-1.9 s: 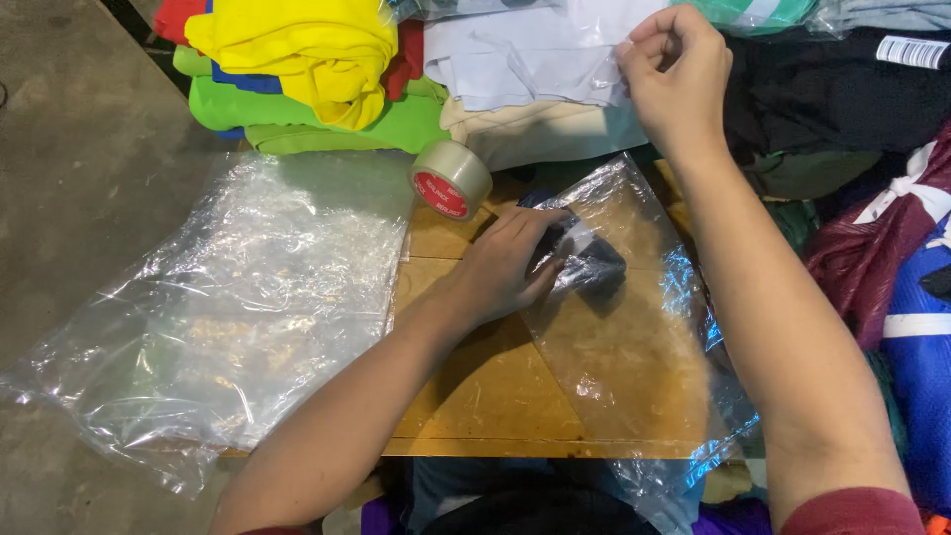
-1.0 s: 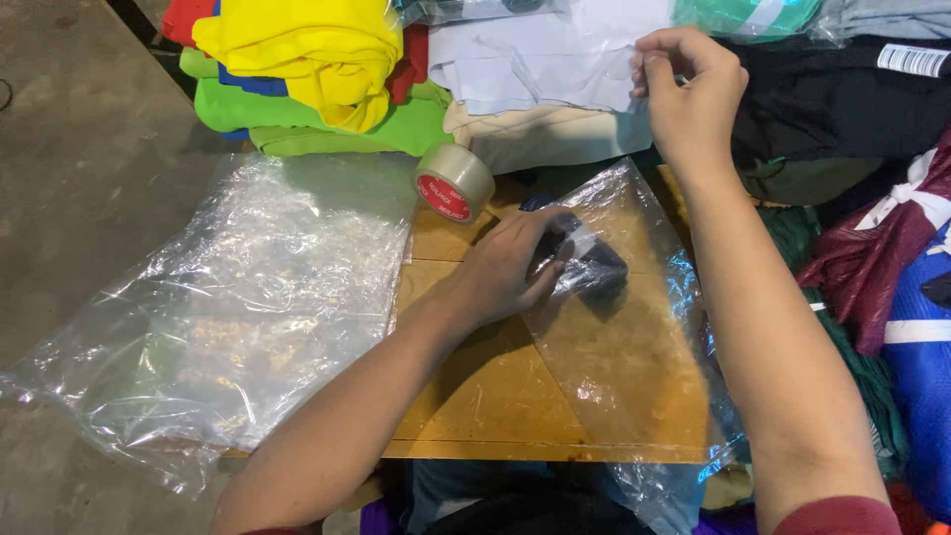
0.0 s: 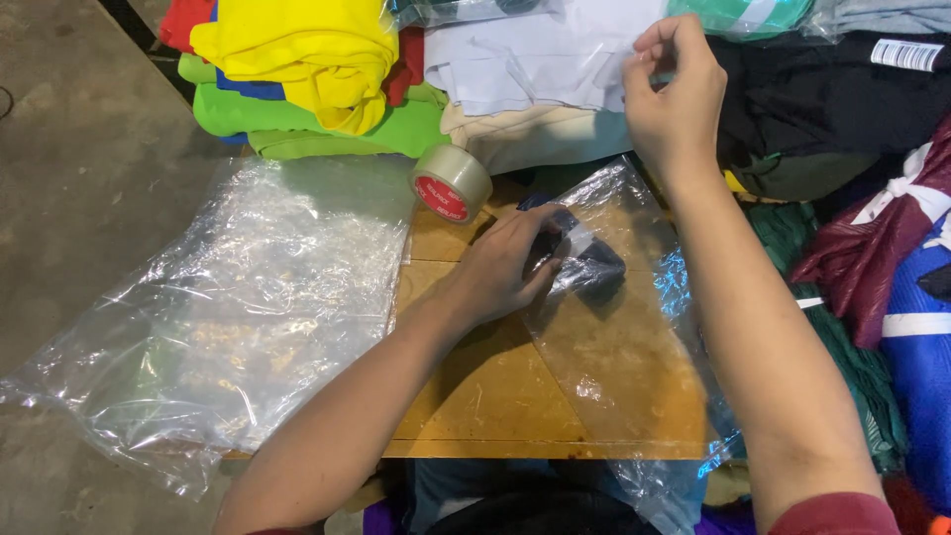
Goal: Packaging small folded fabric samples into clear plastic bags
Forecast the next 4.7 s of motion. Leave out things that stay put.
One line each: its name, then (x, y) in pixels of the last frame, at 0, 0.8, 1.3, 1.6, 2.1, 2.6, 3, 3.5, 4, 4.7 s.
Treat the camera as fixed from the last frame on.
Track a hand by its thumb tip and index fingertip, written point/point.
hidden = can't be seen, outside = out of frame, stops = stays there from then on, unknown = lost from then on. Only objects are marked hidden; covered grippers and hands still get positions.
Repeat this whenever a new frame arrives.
clear plastic bag: (629, 327) (629, 327) (629, 327) (629, 327) (629, 327) (629, 327) (629, 327) (629, 327) (629, 327) (609, 337)
stack of clear plastic bags: (260, 308) (260, 308) (260, 308) (260, 308) (260, 308) (260, 308) (260, 308) (280, 314) (301, 305) (292, 300)
left hand: (558, 263)/(561, 211) (555, 263)/(560, 213) (554, 266)/(562, 219) (557, 263)/(562, 217) (559, 270)/(570, 241) (574, 318)/(597, 300) (392, 371)/(429, 337) (169, 358)/(153, 322) (232, 307)/(184, 276) (498, 438)/(574, 401)
right hand: (645, 56)/(643, 53) (627, 61)/(619, 60) (632, 64)/(616, 54) (640, 100)/(650, 88) (663, 229)/(672, 208) (572, 238)/(555, 233) (388, 300)/(357, 273) (403, 306)/(380, 282) (382, 295)/(347, 253) (652, 310)/(637, 262)

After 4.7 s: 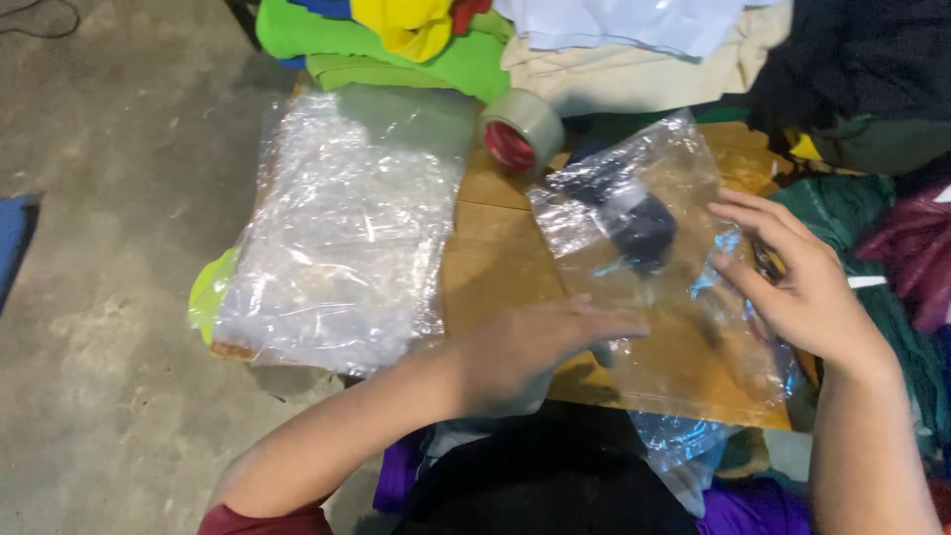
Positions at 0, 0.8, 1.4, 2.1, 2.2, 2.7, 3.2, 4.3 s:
clear plastic bag: (664, 290) (665, 253) (683, 220) (690, 218) (685, 219) stops
left hand: (552, 362)/(636, 331) (746, 267)/(783, 214) (744, 267)/(764, 223) (734, 262)/(738, 235) (731, 256)/(730, 236) (728, 254)/(734, 251) (737, 274)/(736, 272) (717, 253)/(722, 231)
right hand: (718, 262)/(709, 212) (740, 250)/(734, 220) (741, 233)/(733, 216) (738, 221)/(734, 226) (728, 223)/(724, 229) (725, 228)/(721, 227) (719, 231)/(717, 224) (732, 232)/(730, 190)

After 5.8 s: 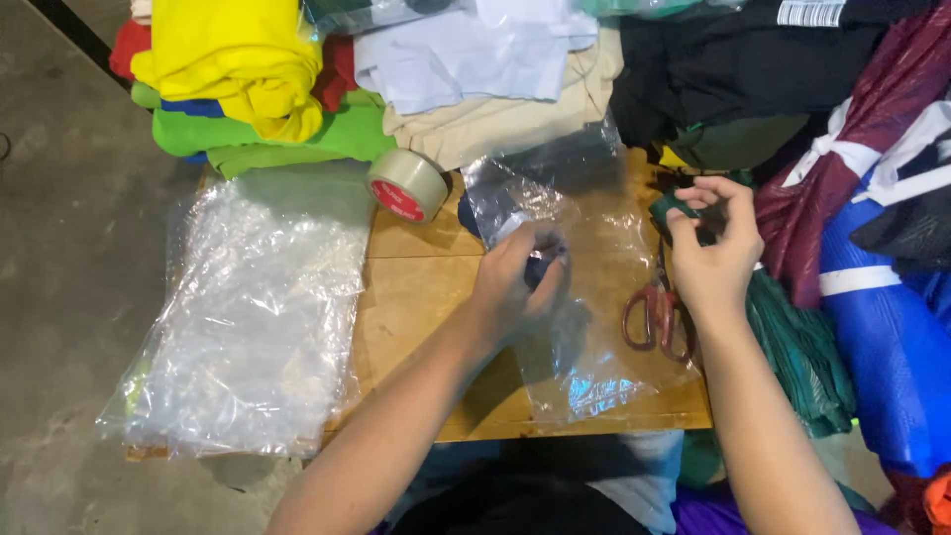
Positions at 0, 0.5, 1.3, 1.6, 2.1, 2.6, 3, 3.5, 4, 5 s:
clear plastic bag: (576, 267) (577, 284) (598, 299) (598, 299) (598, 299) (598, 299) (597, 288) stops
left hand: (565, 260)/(561, 235) (590, 261)/(596, 243) (649, 219)/(658, 220) (685, 231)/(698, 234) (678, 248)/(685, 222) (665, 263)/(672, 238) (649, 279)/(657, 237) (580, 263)/(580, 222) (576, 244)/(566, 219) (559, 215)/(527, 159)
right hand: (678, 211)/(696, 183) (597, 262)/(609, 227) (662, 248)/(674, 226) (678, 246)/(685, 225) (680, 259)/(679, 251) (697, 256)/(690, 249) (675, 261)/(679, 262) (666, 268)/(668, 268) (665, 268)/(667, 265) (673, 263)/(674, 265)

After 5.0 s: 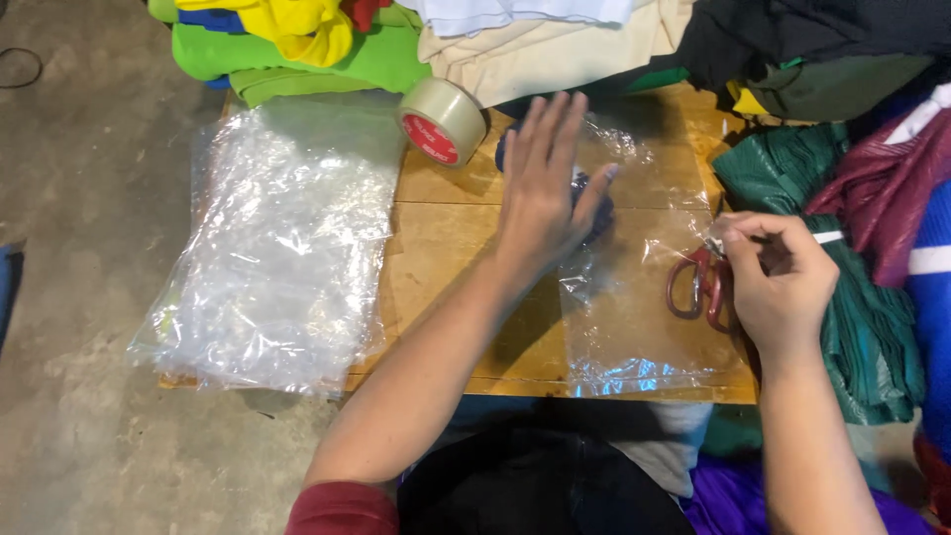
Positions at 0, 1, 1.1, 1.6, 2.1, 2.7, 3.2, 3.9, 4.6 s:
left hand: (610, 168)/(579, 100) (570, 150)/(556, 98) (578, 149)/(561, 115) (547, 138)/(548, 131) (545, 132)/(496, 85) (557, 137)/(521, 88) (562, 141)/(529, 91) (558, 140)/(536, 97) (587, 162)/(577, 134)
right hand: (734, 229)/(736, 231) (604, 121)/(610, 115) (593, 131)/(598, 124) (575, 117)/(577, 118) (560, 31)/(560, 41) outside/(544, 3) outside/(537, 16) outside (689, 152)/(681, 134)

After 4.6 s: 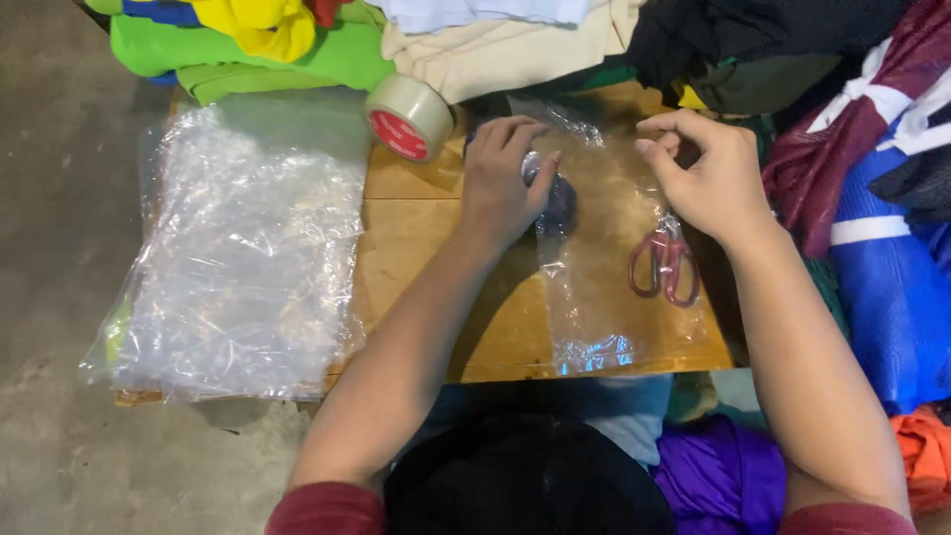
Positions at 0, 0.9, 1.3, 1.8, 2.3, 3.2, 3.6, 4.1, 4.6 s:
clear plastic bag: (609, 238) (608, 239) (610, 220) (576, 192) (599, 103) (538, 217) (568, 229) (575, 232) (589, 256)
left hand: (556, 156)/(546, 129) (551, 163)/(521, 111) (547, 141)/(502, 78) (462, 117)/(447, 91) (482, 98)/(417, 36) (412, 218)/(436, 178) (469, 261)/(458, 289) (479, 272)/(463, 223) (465, 267)/(476, 274)
right hand: (649, 145)/(641, 129) (652, 183)/(658, 156) (670, 176)/(700, 129) (635, 221)/(625, 176) (675, 189)/(676, 165) (653, 198)/(620, 186) (709, 157)/(693, 113) (536, 305)/(538, 221) (529, 320)/(547, 245)

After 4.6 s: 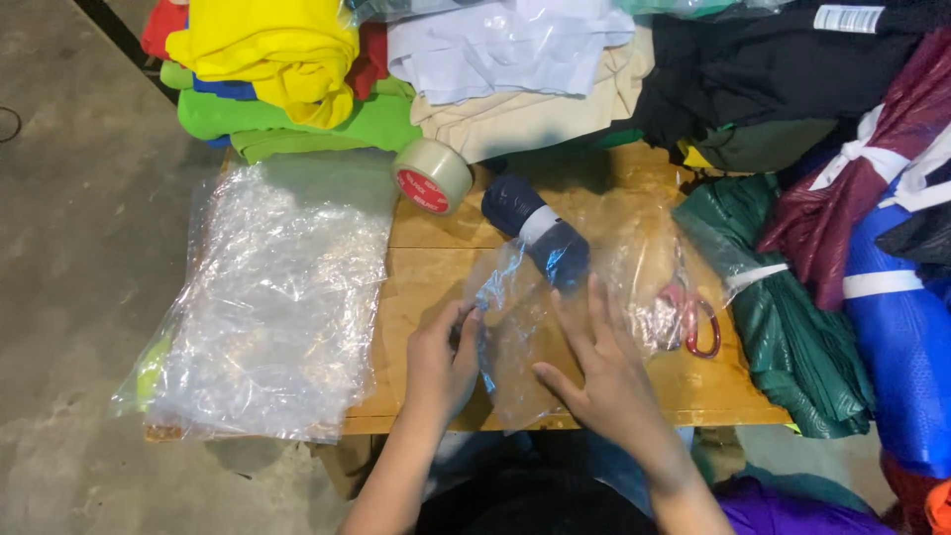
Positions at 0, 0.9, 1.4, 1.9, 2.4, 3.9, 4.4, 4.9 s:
clear plastic bag: (594, 305) (615, 310) (606, 314) (600, 320) (608, 254) (609, 212) (600, 210) (583, 215)
navy fabric roll with white band: (536, 227) (536, 227) (535, 223) (538, 190) (660, 148) (573, 173) (554, 180) (551, 181)
left hand: (475, 313)/(485, 320) (490, 321)/(499, 331) (492, 318)/(449, 265) (500, 328)/(458, 265) (539, 209)/(534, 161) (513, 195)/(538, 154) (520, 201)/(511, 124) (508, 200)/(512, 150)
right hand: (536, 367)/(553, 293) (538, 372)/(558, 310) (566, 259)/(560, 240) (532, 224)/(559, 186) (697, 153)/(631, 145) (572, 189)/(602, 141) (557, 207)/(580, 152) (557, 213)/(583, 152)

